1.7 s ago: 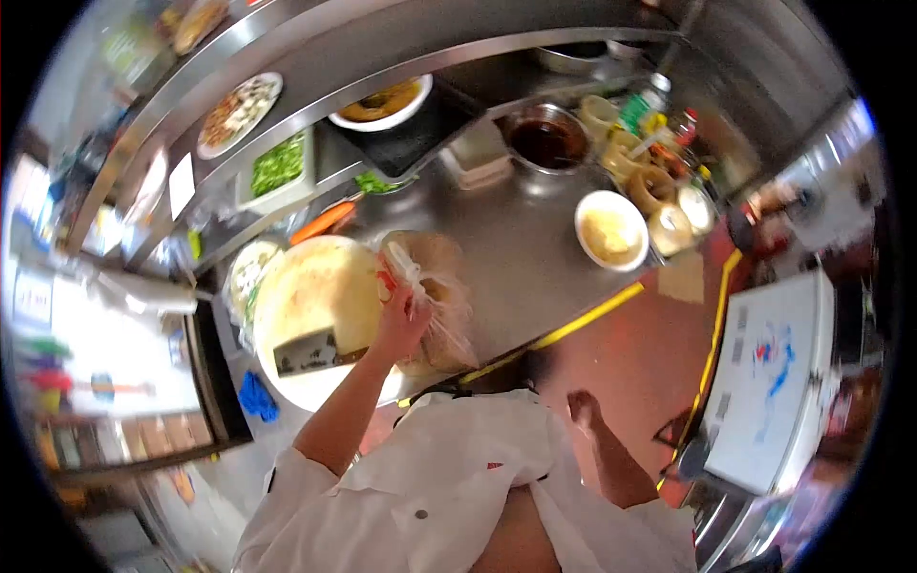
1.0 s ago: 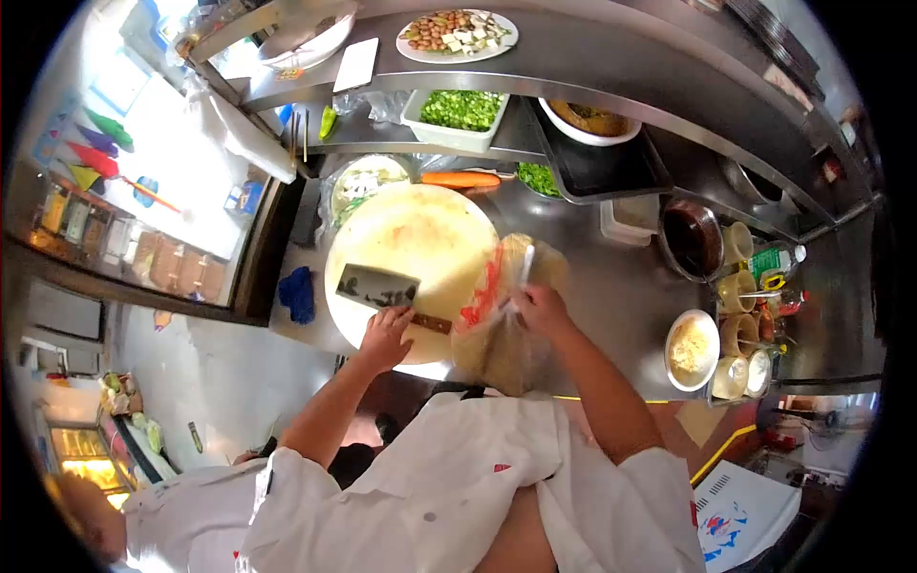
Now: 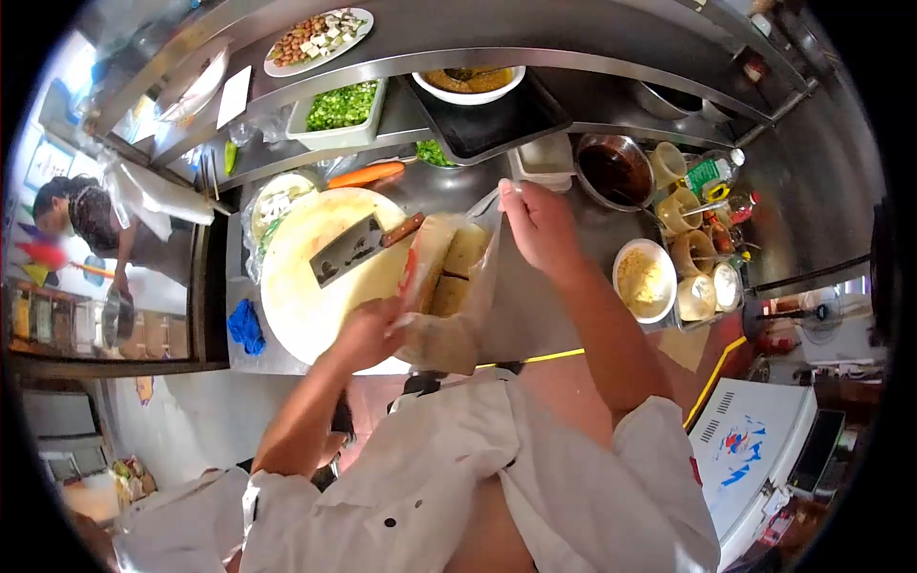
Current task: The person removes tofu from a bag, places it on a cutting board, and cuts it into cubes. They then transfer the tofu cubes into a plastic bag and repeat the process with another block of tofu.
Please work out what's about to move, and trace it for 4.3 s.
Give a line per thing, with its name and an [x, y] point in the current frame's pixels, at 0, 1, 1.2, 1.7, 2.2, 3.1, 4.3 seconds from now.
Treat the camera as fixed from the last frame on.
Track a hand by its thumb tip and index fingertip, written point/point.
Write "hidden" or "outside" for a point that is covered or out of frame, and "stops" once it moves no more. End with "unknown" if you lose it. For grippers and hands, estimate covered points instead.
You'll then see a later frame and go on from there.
clear plastic bag with red print: [447, 291] [445, 284] [452, 272] [416, 295] [423, 282] [425, 273] [440, 291]
small tofu block: [449, 295] [449, 283] [423, 305] [276, 257] [275, 297] stops
small tofu block: [463, 251] [463, 251] [463, 251] [463, 251] [463, 251] [425, 247] [288, 270]
left hand: [402, 333]/[404, 307] [476, 326]/[467, 310] [428, 322]/[410, 291] [248, 280]/[255, 270] [434, 278]/[437, 275] [462, 284]/[451, 262] [447, 283]/[440, 256]
right hand: [502, 191]/[510, 207] [521, 211]/[508, 230] [539, 209]/[529, 231] [526, 199]/[529, 215] [482, 225]/[477, 205] [500, 240]/[496, 225] [504, 258]/[499, 208]

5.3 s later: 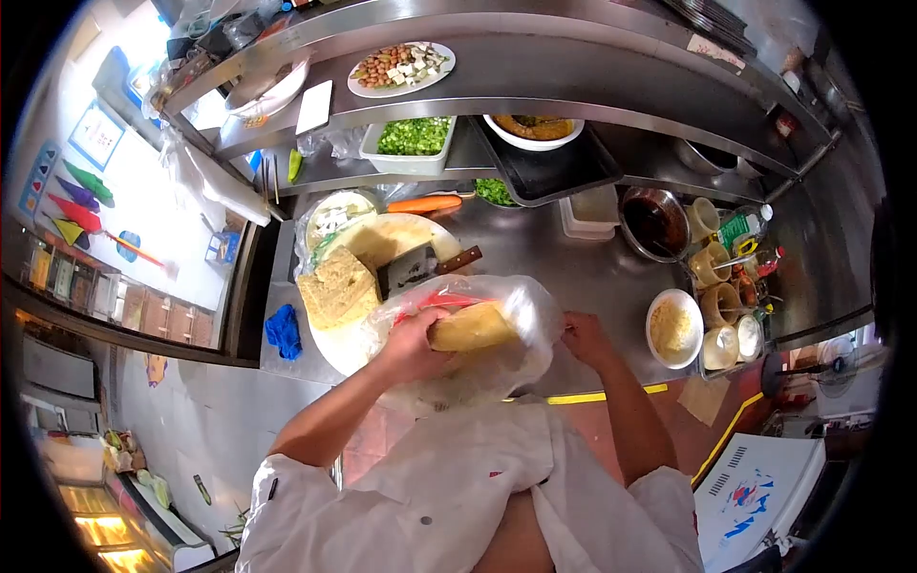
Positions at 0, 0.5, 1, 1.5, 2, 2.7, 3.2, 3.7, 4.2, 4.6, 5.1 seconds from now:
clear plastic bag with red print: [473, 341] [512, 361] [516, 346] [547, 325] [574, 299] [557, 293] stops
large tofu slab: [473, 328] [494, 337] [422, 222] [230, 322] [224, 371] [265, 329] [268, 314] [275, 332] [280, 337] stops
dark gray sharpening stone: hidden hidden hidden hidden [273, 250] [273, 250] [273, 250] [273, 250] [279, 236] [291, 229] hidden
left hand: [457, 353]/[451, 320] [433, 357]/[429, 318] [325, 260]/[329, 232] [216, 336]/[209, 334] [223, 387]/[221, 386] [261, 330]/[266, 327] [264, 304]/[268, 301] [273, 335]/[272, 327] [296, 260]/[277, 254] [307, 256]/[285, 252] [285, 271]/[279, 265]
right hand: [557, 338]/[551, 322] [577, 336]/[573, 328] [625, 359]/[627, 353] [644, 316]/[644, 308] [641, 286]/[640, 285] [582, 360]/[598, 335] [557, 363]/[573, 341] [526, 363]/[538, 341] [566, 455]/[570, 453] [538, 456]/[537, 460] [530, 430]/[534, 428]

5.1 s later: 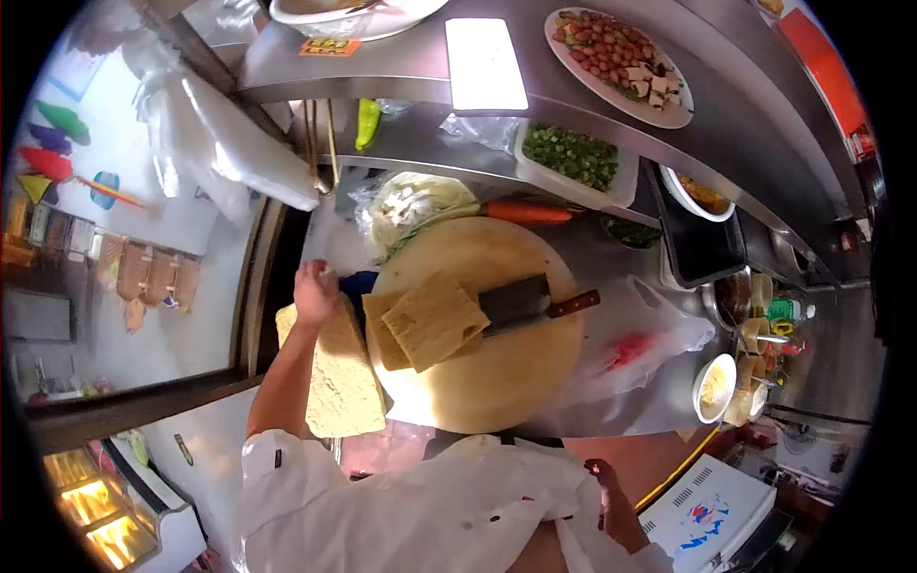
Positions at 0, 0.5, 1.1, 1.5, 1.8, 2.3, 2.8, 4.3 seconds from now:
cleaver with wooden handle: [521, 301] [521, 301] [521, 301] [521, 301] [521, 303] [520, 318] [532, 339] [560, 375]
small tofu block: [381, 332] [381, 332] [381, 332] [381, 332] [381, 332] [381, 332] [393, 327] [322, 346]
small tofu block: [434, 319] [434, 319] [434, 319] [431, 312] [440, 332] [444, 350] [462, 335] [464, 391]
blue cloth: [357, 286] [360, 279] [339, 262] stops
left hand: [332, 273]/[323, 263] [364, 284]/[352, 274] [358, 322]/[347, 309] [421, 328]/[379, 310] [434, 348]/[391, 340] [435, 371]/[379, 366] [407, 339]/[367, 329] [453, 392]/[439, 369]
right hand: [584, 463]/[584, 460] [582, 452]/[581, 450] [578, 446]/[580, 440] [582, 346]/[579, 322] [548, 324]/[530, 304] [559, 343]/[552, 317] [538, 387]/[538, 381] [579, 411]/[584, 411]

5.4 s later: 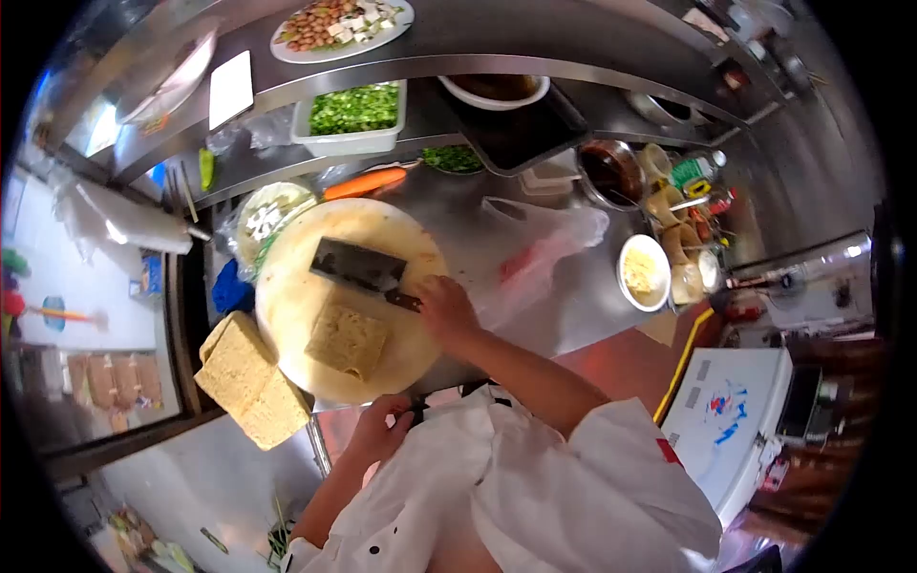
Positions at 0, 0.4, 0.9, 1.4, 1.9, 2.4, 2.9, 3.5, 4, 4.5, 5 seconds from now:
clear plastic bag with red print: [539, 255] [543, 260] [569, 299] [541, 309] [553, 287] [542, 313] [548, 337] [534, 349] [630, 293] [546, 336] [547, 344]
left hand: [411, 417]/[405, 401] [504, 355]/[503, 314] [519, 363]/[504, 352] [468, 342]/[470, 336] [461, 343]/[451, 333] [460, 361]/[443, 342] [491, 358]/[434, 353] [457, 377]/[453, 365] [564, 381]/[554, 376] [459, 394]/[471, 382] [425, 385]/[445, 354]
right hand: [423, 308]/[418, 283] [529, 309]/[521, 281] [558, 294]/[574, 252] [580, 273]/[580, 266] [608, 272]/[602, 268] [606, 302]/[593, 295] [604, 315]/[584, 313] [595, 344]/[586, 338] [688, 274]/[689, 252] [611, 284]/[603, 286] [601, 312]/[596, 324]

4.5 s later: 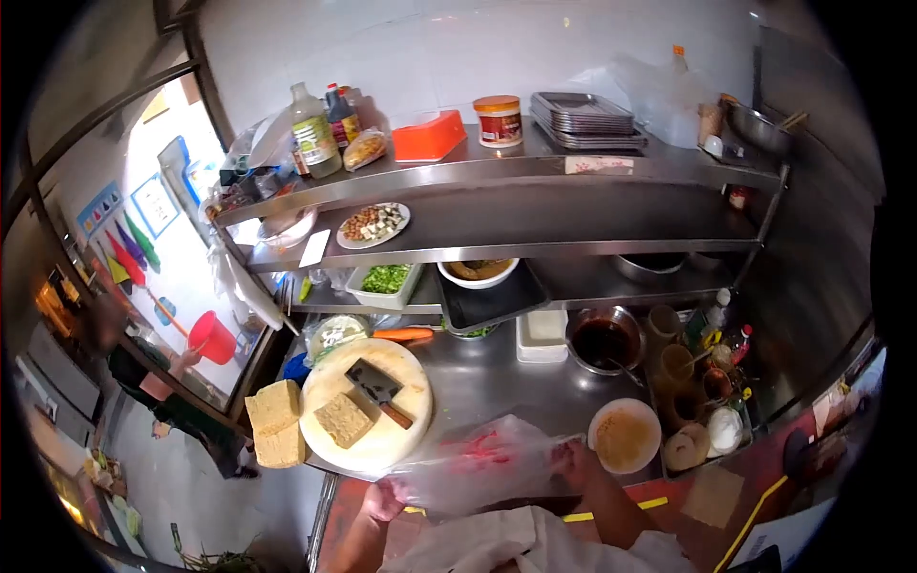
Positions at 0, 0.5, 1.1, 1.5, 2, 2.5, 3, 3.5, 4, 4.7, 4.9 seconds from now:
clear plastic bag with red print: [480, 466] [468, 466] [489, 432] [497, 425] [487, 427] [481, 416] [480, 403] [491, 406] stops
cleaver with wooden handle: [375, 385] [375, 385] [375, 385] [375, 385] [375, 385] [375, 385] [375, 385] [375, 385] [375, 385] [376, 380] [355, 390]
left hand: [385, 473]/[398, 470] [351, 438]/[374, 429] [465, 453]/[464, 448] [445, 477]/[423, 456] [475, 484]/[446, 469] [441, 487]/[441, 472] [506, 481]/[498, 463] [465, 471]/[462, 442] [328, 430]/[318, 435] [337, 418]/[338, 405] [338, 420]/[339, 406]
right hand: [572, 440]/[562, 441] [546, 461]/[538, 471] [530, 413]/[520, 404] [552, 413]/[544, 385] [526, 393]/[524, 380] [518, 374]/[512, 356] [494, 379]/[492, 351] [549, 422]/[565, 412] [407, 423]/[405, 401] [386, 414]/[397, 399] [361, 416]/[375, 413]

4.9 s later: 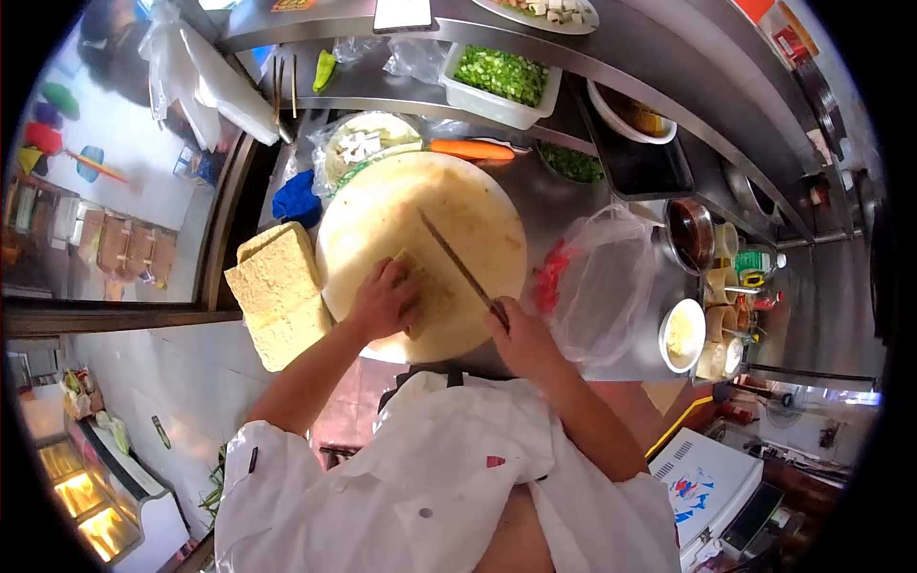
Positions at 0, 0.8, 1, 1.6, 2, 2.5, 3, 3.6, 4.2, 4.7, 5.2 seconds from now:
cleaver with wooden handle: [457, 262] [435, 257] [421, 231] [406, 166] [446, 189] [484, 249] [483, 270] [431, 280] [414, 262] [411, 259] [414, 278]
left hand: [417, 306]/[417, 283] [383, 285]/[378, 248] [408, 271]/[418, 205] [348, 181]/[336, 131] [328, 162]/[319, 132] [305, 197]/[302, 198] [395, 292]/[394, 264] [420, 312]/[419, 289] [420, 309]/[421, 289] [419, 310]/[421, 291] [415, 310]/[413, 291]
right hand: [488, 318]/[497, 304] [474, 318]/[486, 285] [461, 285]/[466, 250] [441, 213]/[447, 177] [471, 251]/[489, 218] [505, 318]/[522, 294] [500, 324]/[508, 312] [470, 330]/[473, 311] [454, 316]/[452, 301] [449, 308]/[453, 300] [463, 337]/[466, 326]

